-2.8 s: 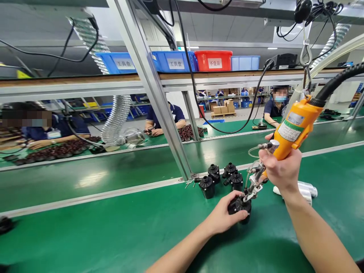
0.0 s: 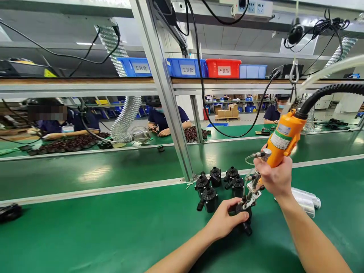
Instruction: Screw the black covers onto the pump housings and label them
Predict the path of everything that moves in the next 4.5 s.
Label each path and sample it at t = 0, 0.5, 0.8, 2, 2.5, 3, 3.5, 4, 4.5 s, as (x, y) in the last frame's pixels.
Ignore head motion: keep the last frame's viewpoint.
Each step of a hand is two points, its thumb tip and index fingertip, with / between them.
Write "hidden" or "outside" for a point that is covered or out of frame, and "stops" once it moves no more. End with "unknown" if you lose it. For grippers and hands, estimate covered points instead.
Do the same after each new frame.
orange electric screwdriver: (282, 140) (266, 143) (296, 139) (271, 143) (321, 138) (299, 138) (271, 145) (304, 140) (298, 139)
left hand: (250, 217)/(249, 208) (250, 216)/(249, 212) (244, 210)/(240, 201) (250, 218)/(248, 204) (245, 221)/(243, 200) (249, 220)/(243, 191) (250, 219)/(248, 197) (240, 207)/(231, 200) (249, 221)/(244, 205)
right hand: (253, 160)/(263, 154) (242, 162)/(253, 157) (260, 155)/(273, 147) (243, 163)/(256, 158) (277, 151)/(288, 145) (263, 156)/(272, 148) (242, 166)/(255, 159) (267, 155)/(279, 145) (265, 155)/(274, 146)

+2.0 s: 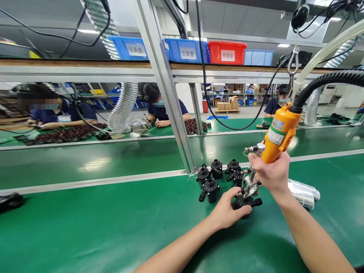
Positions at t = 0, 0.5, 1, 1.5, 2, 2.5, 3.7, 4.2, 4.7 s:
orange electric screwdriver: (279, 135) (334, 130) (310, 129) (278, 137) (314, 132) (308, 131) (278, 134) (350, 128) (340, 126)
black pump housing with cover: (244, 205) (241, 207) (243, 206) (244, 208) (240, 203) (242, 206) (242, 205) (223, 188) (223, 188)
black pump housing with cover: hidden hidden hidden hidden hidden hidden (101, 216) (101, 216) (174, 232)
left hand: (251, 209)/(249, 195) (246, 212)/(244, 191) (250, 210)/(244, 183) (252, 210)/(249, 189) (242, 199)/(232, 191) (250, 212)/(245, 196) (249, 211)/(247, 197) (185, 169)/(185, 162) (180, 226)/(184, 216)
right hand: (248, 155)/(261, 150) (285, 143)/(296, 138) (270, 148)/(279, 140) (246, 158)/(260, 151) (274, 147)/(286, 137) (271, 147)/(280, 138) (251, 151)/(264, 145) (306, 141)/(310, 135) (298, 142)/(301, 135)

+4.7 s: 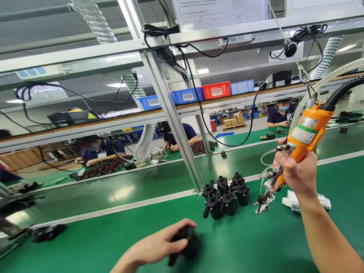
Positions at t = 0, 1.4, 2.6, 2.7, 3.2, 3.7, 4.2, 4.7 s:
orange electric screwdriver: (305, 136) (258, 151) (264, 152) (262, 151) (292, 143) (280, 145) (280, 143) (260, 150)
black pump housing with cover: (185, 243) (245, 223) (247, 219) (247, 218) (246, 220) (248, 222) stops
left hand: (191, 240)/(196, 231) (257, 221)/(252, 208) (258, 224)/(252, 208) (259, 225)/(253, 209) (252, 221)/(243, 206) (253, 223)/(250, 201) stops
right hand: (275, 153)/(280, 146) (237, 173)/(248, 164) (240, 173)/(251, 164) (240, 172)/(251, 164) (262, 160)/(273, 151) (253, 165)/(263, 154) (252, 164)/(261, 155) (239, 170)/(250, 163)

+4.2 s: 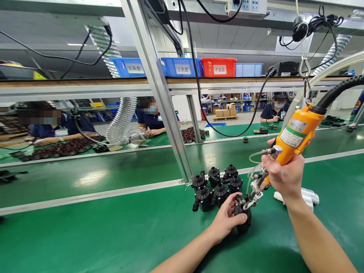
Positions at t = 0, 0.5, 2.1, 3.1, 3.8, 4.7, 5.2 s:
orange electric screwdriver: (295, 136) (267, 142) (270, 141) (348, 127) (298, 135) (286, 138) (298, 136)
black pump housing with cover: (242, 218) (242, 217) (240, 213) (255, 168) stops
black pump housing with cover: hidden (41, 247) (41, 247) hidden (251, 213) (249, 218) (248, 216)
right hand: (258, 157)/(268, 148) (240, 163)/(253, 156) (245, 156)/(257, 148) (305, 141)/(308, 135) (266, 154)/(275, 144) (258, 154)/(269, 146) (266, 154)/(274, 144)

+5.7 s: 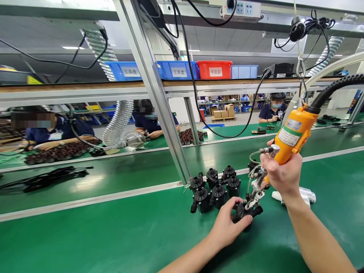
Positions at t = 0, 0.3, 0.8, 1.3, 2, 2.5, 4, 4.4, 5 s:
orange electric screwdriver: (292, 136) (267, 144) hidden hidden (269, 141) hidden (313, 126) (311, 129) (281, 136)
white roll of labels: (301, 197) (301, 197) (301, 197) (301, 197) (301, 197) (301, 197) (301, 197) (301, 197) (293, 195)
left hand: (251, 218)/(246, 206) (253, 217)/(248, 205) (245, 213)/(238, 204) (249, 217)/(243, 194) (252, 218)/(244, 199) (251, 220)/(241, 203) (246, 220)/(239, 197) (282, 258)/(283, 237) (285, 202)/(278, 181)
right hand: (258, 156)/(268, 148) (243, 164)/(254, 156) (264, 151)/(276, 143) (264, 155)/(273, 145) (241, 160)/(252, 154) (269, 152)/(277, 144) (275, 137)/(283, 136) (285, 141)/(289, 137) (291, 190)/(287, 184)

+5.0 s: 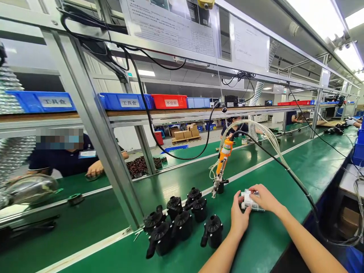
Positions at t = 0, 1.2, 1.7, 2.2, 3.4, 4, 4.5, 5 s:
black pump housing with cover: (213, 231) (213, 231) (221, 240) (222, 236) (236, 249) stops
small silver label sticker: hidden (250, 204) (229, 237) (221, 240) hidden hidden hidden hidden
left hand: (250, 210)/(242, 193) (243, 220)/(246, 205) (224, 221)/(224, 224) (225, 216)/(223, 221) (239, 215)/(240, 216) (258, 209)/(256, 198) (254, 202)/(256, 204) (256, 203)/(254, 202)
right hand: (252, 196)/(249, 192) (253, 204)/(251, 206) (231, 231)/(234, 241) (223, 235)/(226, 243) (252, 258)/(243, 221) (261, 206)/(261, 201) (262, 201)/(262, 206) (262, 202)/(260, 191)

